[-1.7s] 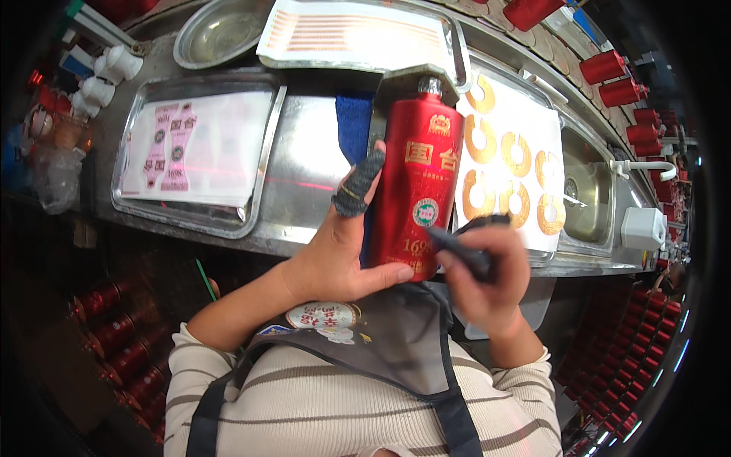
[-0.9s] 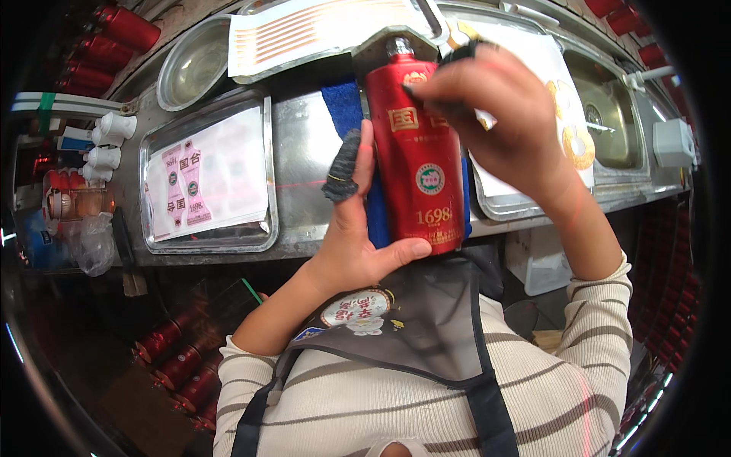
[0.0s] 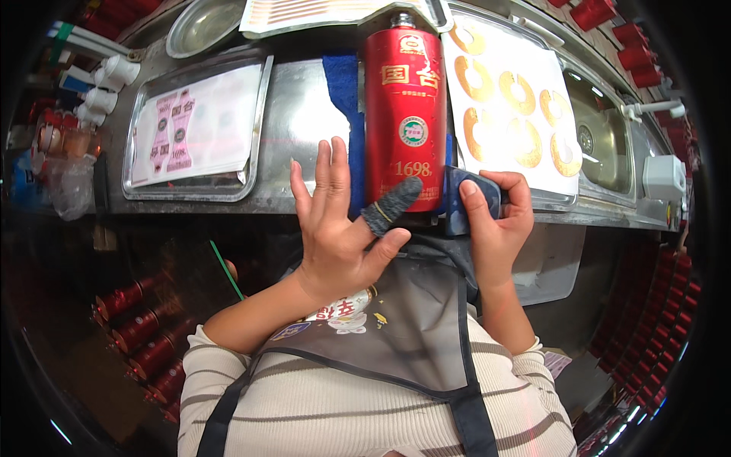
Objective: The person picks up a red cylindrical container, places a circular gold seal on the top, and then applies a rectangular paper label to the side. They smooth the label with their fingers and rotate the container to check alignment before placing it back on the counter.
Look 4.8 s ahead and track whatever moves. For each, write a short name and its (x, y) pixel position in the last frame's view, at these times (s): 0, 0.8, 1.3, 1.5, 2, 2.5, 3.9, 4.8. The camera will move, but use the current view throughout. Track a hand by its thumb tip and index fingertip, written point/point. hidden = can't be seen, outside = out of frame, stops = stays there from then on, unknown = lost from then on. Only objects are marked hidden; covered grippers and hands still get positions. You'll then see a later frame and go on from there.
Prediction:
dark blue squeegee: (468, 200) (460, 92) (475, 105) (476, 104) (487, 78) (420, 111) (451, 116) (495, 147)
left hand: (406, 229)/(389, 198) (406, 125)/(396, 97) (405, 82)/(384, 72) (418, 85)/(390, 74) (420, 209)/(423, 169) (338, 198)/(349, 178) (387, 100)/(371, 59) (263, 4)/outside
right hand: (463, 184)/(477, 177) (453, 71)/(466, 67) (471, 86)/(481, 85) (472, 86)/(483, 84) (475, 75)/(494, 54) (414, 143)/(391, 125) (447, 111)/(460, 97) (496, 138)/(510, 116)

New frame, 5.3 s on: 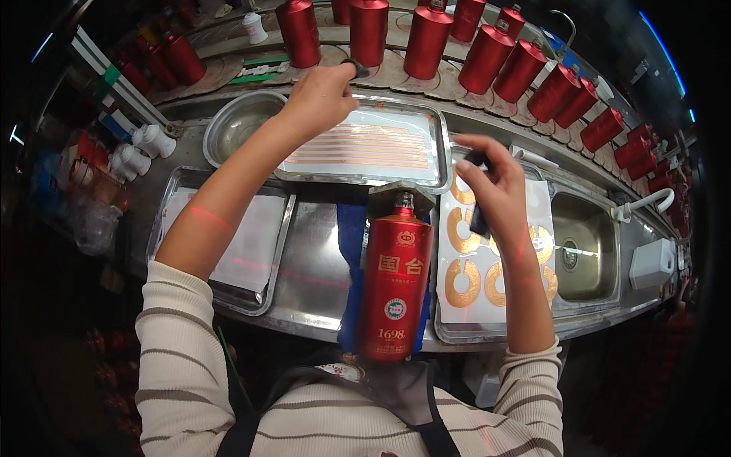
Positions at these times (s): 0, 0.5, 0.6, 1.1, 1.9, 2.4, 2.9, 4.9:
thin gold decal strip: hidden (458, 244) (426, 304) (392, 339) stops
left hand: (350, 101)/(345, 89) (409, 238)/(399, 201) (380, 295)/(370, 238) (357, 333)/(346, 296) (358, 334)/(349, 301) (354, 332)/(344, 300) (356, 331)/(346, 299) (375, 340)/(362, 288)
right hand: (462, 168)/(459, 150) (491, 256)/(499, 262) (467, 310)/(476, 313) (424, 343)/(428, 346) (425, 339)/(429, 342) (422, 341)/(426, 344) (420, 341)/(425, 344) (415, 337)/(426, 336)

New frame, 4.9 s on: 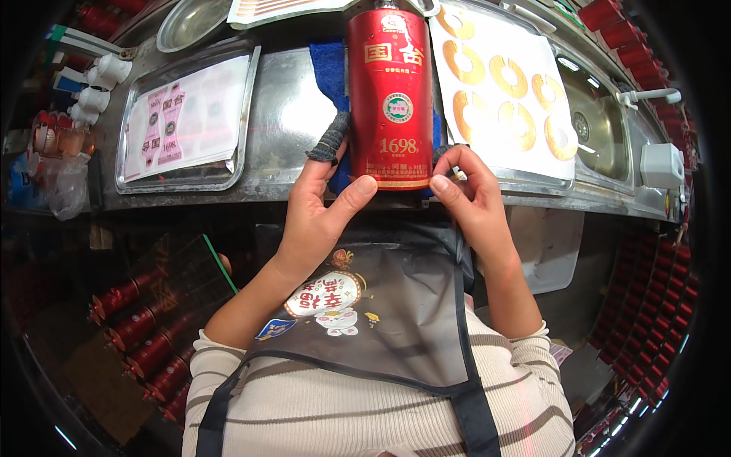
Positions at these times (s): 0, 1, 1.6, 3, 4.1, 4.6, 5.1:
thin gold decal strip: (400, 184) (417, 185) (423, 185) (419, 180) (411, 179) (398, 177) (403, 182)
left hand: (377, 180)/(349, 123) (400, 193)/(368, 129) (383, 175)/(378, 139) (371, 165)/(362, 126) (380, 219)/(362, 181) (404, 224)/(384, 203) (384, 198)/(370, 135)
right hand: (428, 178)/(441, 180) (439, 175)/(451, 171) (445, 174)/(457, 174) (444, 167)/(449, 163) (433, 171)/(448, 174) (426, 173)/(438, 174) (438, 191)/(447, 191)

